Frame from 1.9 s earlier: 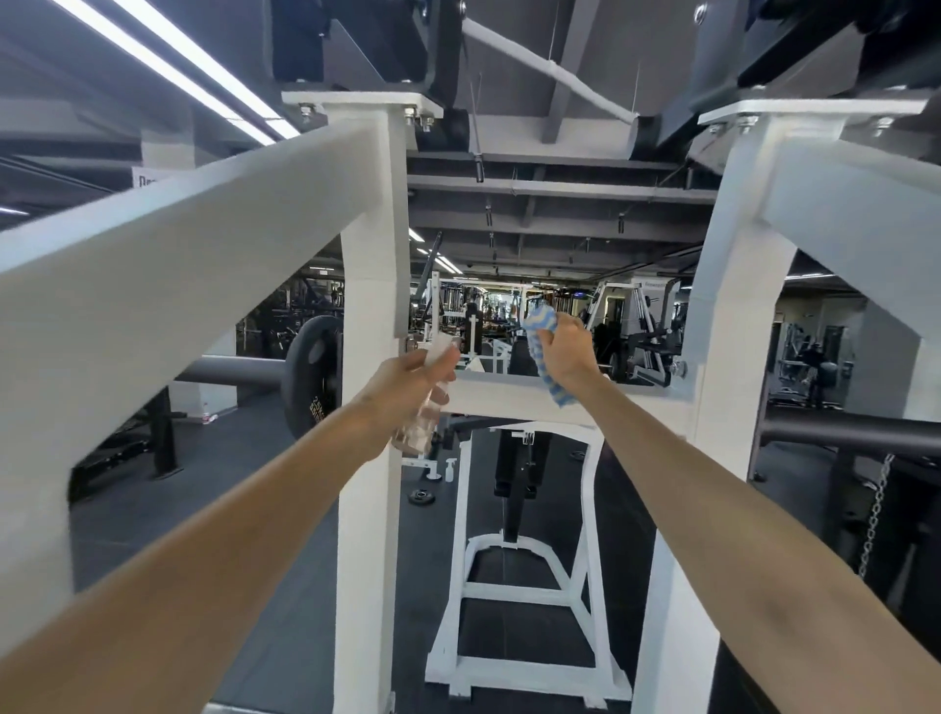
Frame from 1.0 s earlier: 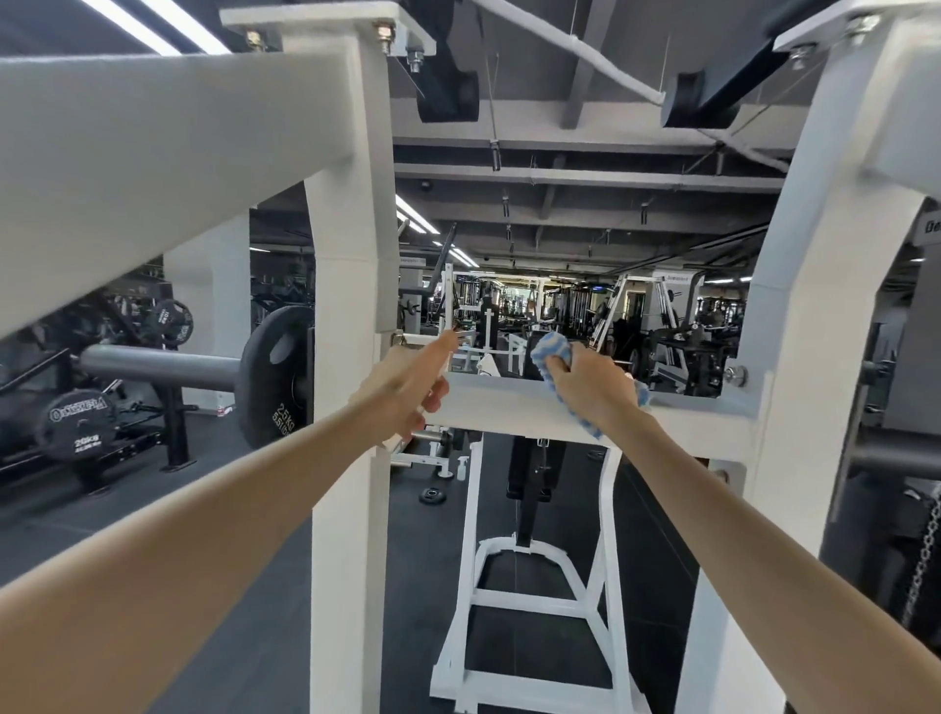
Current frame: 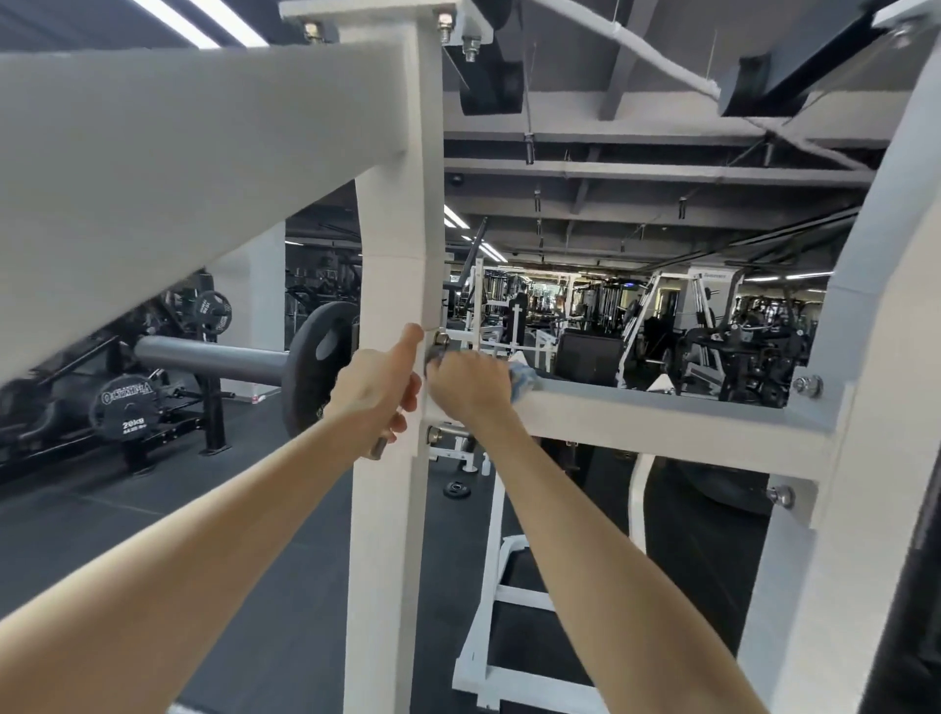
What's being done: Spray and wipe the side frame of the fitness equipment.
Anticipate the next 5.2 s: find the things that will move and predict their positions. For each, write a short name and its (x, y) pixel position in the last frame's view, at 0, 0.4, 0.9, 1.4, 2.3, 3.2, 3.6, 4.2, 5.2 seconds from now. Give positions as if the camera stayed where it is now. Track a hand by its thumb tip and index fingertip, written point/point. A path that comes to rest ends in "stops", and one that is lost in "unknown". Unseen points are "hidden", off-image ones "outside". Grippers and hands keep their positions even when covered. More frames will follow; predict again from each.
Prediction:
small clear spray bottle: (387, 420) (463, 421) (489, 435) (594, 422) (647, 428) (548, 428) (390, 432) (327, 462) (385, 506)
blue and white wavy-patterned cloth: (510, 375) (727, 395) (723, 416) (901, 416) (909, 346) (687, 397) (506, 389) (408, 338) (642, 429)
left hand: (417, 329)/(417, 390) (514, 329)/(503, 385) (529, 355)/(518, 418) (654, 344)/(639, 404) (703, 350)/(688, 410) (590, 357)/(581, 420) (412, 325)/(413, 393) (328, 367)/(344, 428) (396, 405)/(401, 475)
right hand: (434, 351)/(450, 389) (740, 381)/(749, 419) (688, 418)/(702, 391) (850, 407)/(915, 375) (838, 360)/(818, 337) (680, 391)/(681, 406) (455, 405)/(455, 377) (376, 372)/(355, 334) (603, 440)/(588, 389)

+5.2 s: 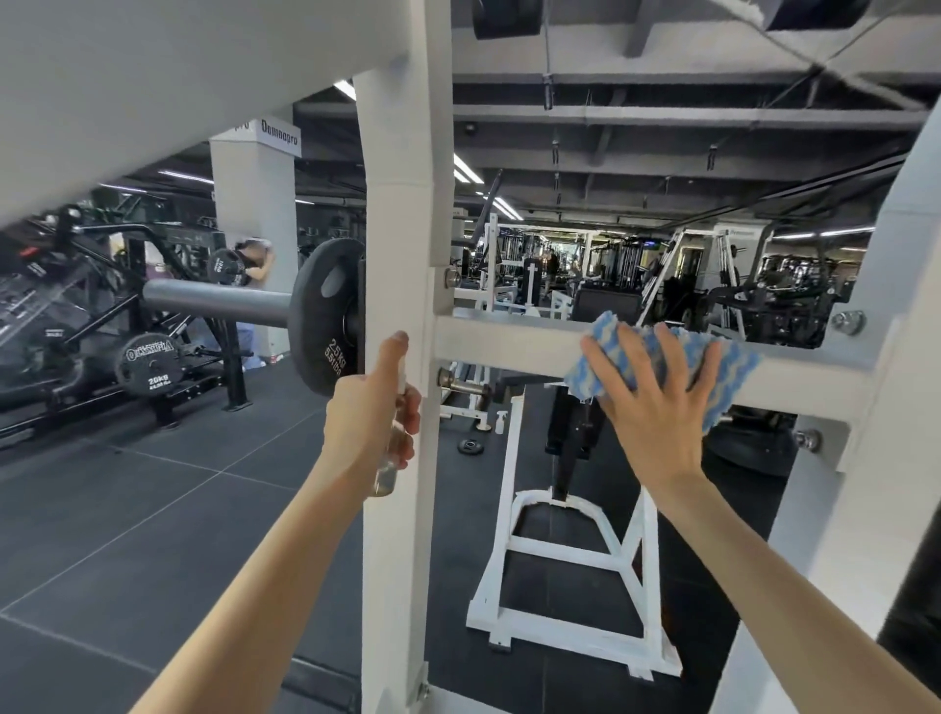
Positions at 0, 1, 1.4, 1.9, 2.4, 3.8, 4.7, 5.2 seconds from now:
small clear spray bottle: (393, 439) (350, 605) outside outside outside outside outside outside
blue and white wavy-patterned cloth: (662, 368) (408, 492) (412, 616) (397, 591) outside outside (770, 679) (824, 621)
left hand: (403, 338)/(409, 408) (356, 513)/(367, 571) (358, 639)/(372, 692) (358, 708)/outside outside outside outside outside
right hand: (619, 381)/(605, 326) (384, 523)/(365, 504) (387, 640)/(363, 632) (389, 615)/(360, 586) (419, 710)/(435, 676) outside (746, 681)/(739, 636) (765, 596)/(873, 613)

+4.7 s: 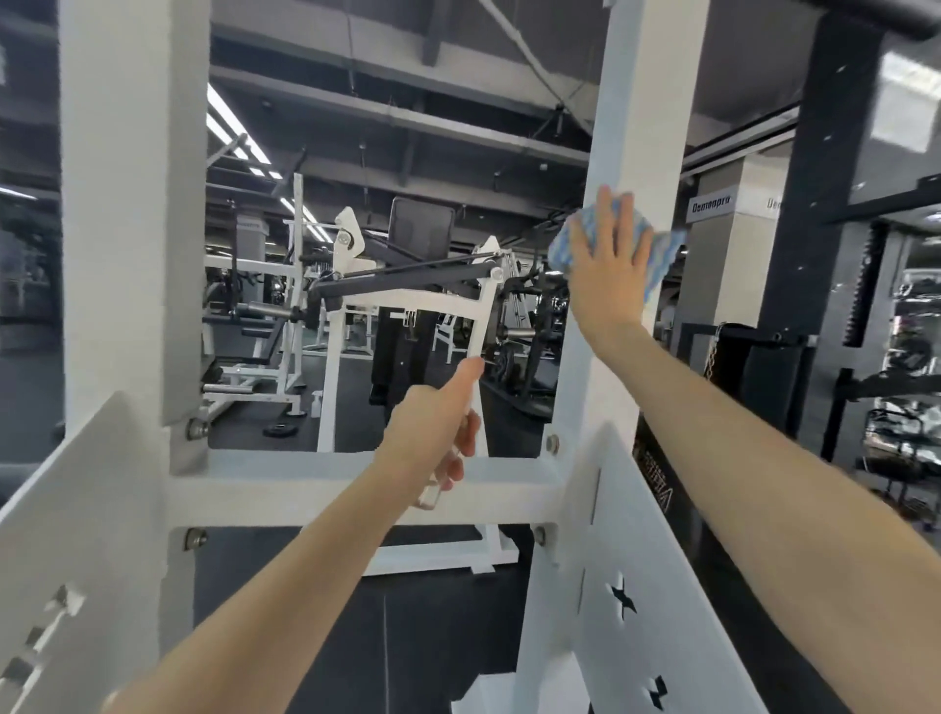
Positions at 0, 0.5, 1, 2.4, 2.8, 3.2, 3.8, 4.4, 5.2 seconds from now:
small clear spray bottle: (440, 464) (459, 406) (492, 497) outside outside outside outside outside outside
blue and white wavy-patterned cloth: (615, 247) (650, 157) (603, 404) (715, 628) outside outside (624, 538) (658, 562) (608, 684)
left hand: (484, 363)/(476, 436) (493, 326)/(487, 387) (533, 408)/(520, 485) (619, 674)/outside outside (661, 655)/outside (520, 639)/outside (545, 663)/outside outside
right hand: (595, 265)/(585, 218) (603, 157)/(683, 118) (573, 414)/(640, 383) (710, 651)/(738, 624) outside outside (611, 576)/(592, 518) (632, 615)/(616, 535) outside/(596, 712)

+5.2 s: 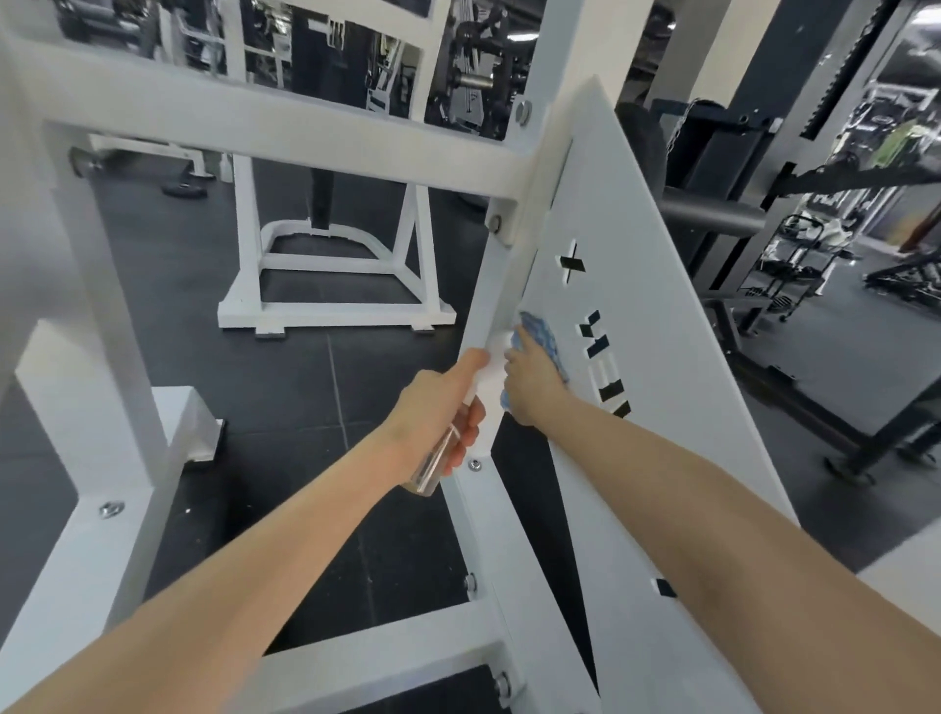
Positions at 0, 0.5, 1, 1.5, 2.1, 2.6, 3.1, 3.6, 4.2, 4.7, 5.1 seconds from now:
small clear spray bottle: (441, 446) (446, 515) (436, 581) (377, 621) (382, 594) (343, 622) (338, 619) (438, 542) (463, 526) (483, 532) (485, 532)
blue and white wavy-patterned cloth: (538, 350) (565, 465) (528, 609) (484, 474) (525, 579) (494, 589) (456, 596) (525, 611) (596, 430) (627, 187) (648, 242)
left hand: (490, 355)/(478, 425) (489, 420)/(480, 496) (472, 494)/(462, 565) (411, 531)/(401, 603) (420, 511)/(409, 582) (386, 527)/(372, 606) (365, 511)/(365, 593) (466, 443)/(467, 522) (493, 407)/(496, 502) (516, 413)/(514, 512) (521, 416)/(519, 512)
right hand: (520, 396)/(524, 372) (538, 527)/(557, 501) (487, 622)/(510, 575) (464, 470)/(484, 448) (511, 582)/(532, 548) (468, 592)/(481, 577) (463, 599)/(469, 576) (510, 660)/(522, 609) (561, 473)/(551, 437) (612, 203)/(590, 162) (647, 266)/(639, 202)

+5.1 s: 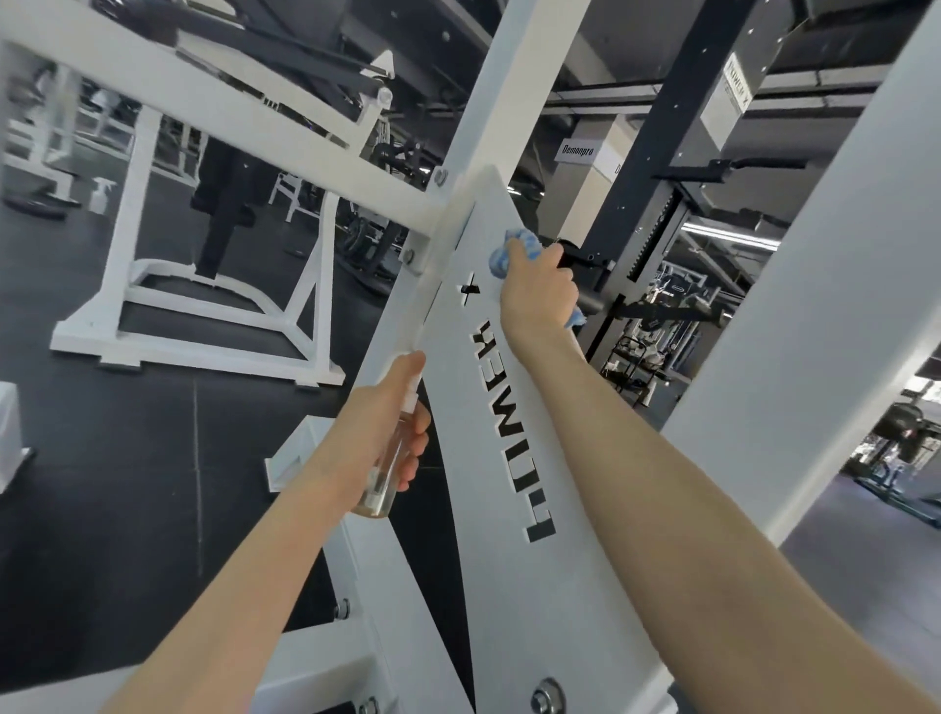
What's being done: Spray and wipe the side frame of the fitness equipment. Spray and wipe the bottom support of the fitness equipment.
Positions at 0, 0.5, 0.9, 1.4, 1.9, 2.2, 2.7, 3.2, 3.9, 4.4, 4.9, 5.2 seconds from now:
small clear spray bottle: (390, 453) (414, 451) (382, 475) (393, 488) (328, 488) (305, 482) (235, 514) (236, 526) (228, 561) (221, 576) (93, 648) outside
blue and white wavy-patterned cloth: (526, 265) (568, 373) (563, 509) (481, 590) (435, 346) (438, 337) (396, 331) (375, 406) (352, 491) (350, 519) (267, 629) (249, 636)
left hand: (431, 356)/(423, 431) (455, 354)/(448, 427) (425, 379)/(414, 453) (434, 392)/(427, 465) (364, 391)/(360, 463) (334, 386)/(326, 453) (267, 425)/(264, 487) (268, 436)/(263, 498) (267, 463)/(260, 530) (275, 471)/(259, 539) (168, 513)/(143, 610) (83, 512)/(60, 610)
right hand: (525, 280)/(521, 238) (570, 427)/(569, 350) (516, 562)/(512, 545) (452, 679)/(443, 635) (419, 370)/(423, 350) (406, 354)/(401, 341) (368, 337)/(364, 332) (353, 409)/(352, 380) (354, 499)/(357, 487) (320, 550)/(322, 550) (221, 624)/(221, 625) (214, 642)/(205, 655)

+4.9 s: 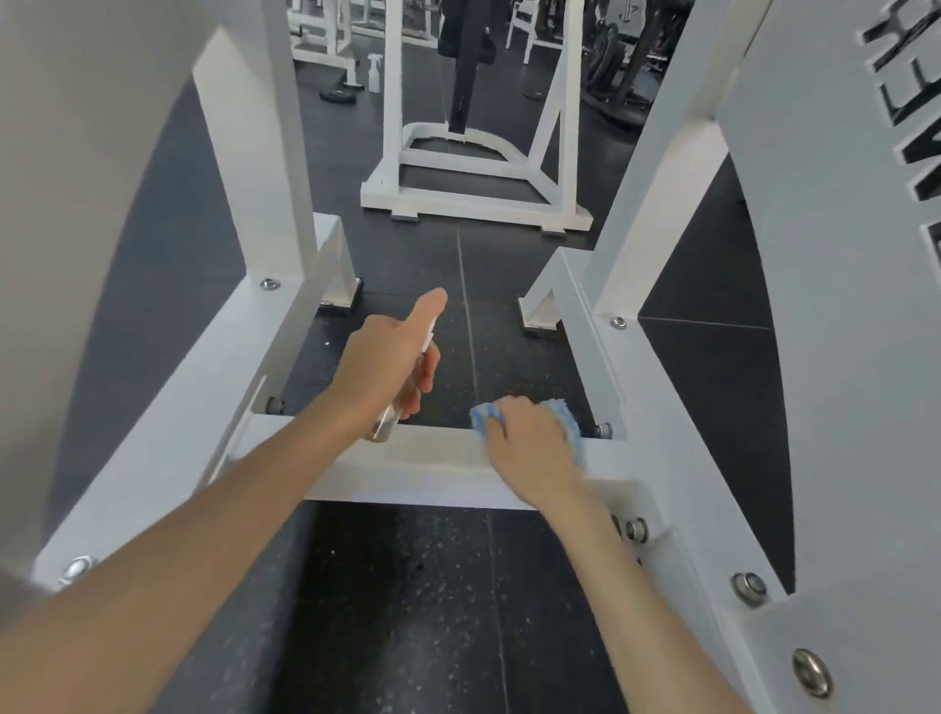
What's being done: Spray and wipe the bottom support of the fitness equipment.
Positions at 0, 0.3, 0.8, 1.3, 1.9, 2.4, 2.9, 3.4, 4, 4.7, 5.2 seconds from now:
small clear spray bottle: (400, 395) (340, 386) (279, 397) (291, 393) (369, 346) (339, 297) (298, 295) (308, 266) (389, 282) (413, 319) (412, 205)
blue and white wavy-patterned cloth: (532, 424) (517, 425) (362, 416) (331, 444) (354, 432) (336, 437) (334, 440) (245, 359) (270, 292) (287, 351) (243, 257)
left hand: (441, 292)/(431, 373) (378, 280)/(373, 357) (303, 276)/(311, 365) (280, 291)/(296, 322) (330, 351)/(333, 356) (358, 416)/(358, 395) (356, 417)/(353, 398) (275, 372)/(259, 333) (288, 312)/(257, 269) (314, 365)/(292, 359) (261, 293)/(266, 275)
right hand: (493, 409)/(493, 413) (489, 422)/(482, 432) (287, 434)/(286, 399) (295, 385)/(302, 315) (370, 344)/(382, 308) (316, 306)/(303, 235) (293, 305)/(263, 253) (303, 276)/(282, 219) (369, 287)/(370, 236) (391, 323)/(402, 275) (388, 216)/(408, 141)

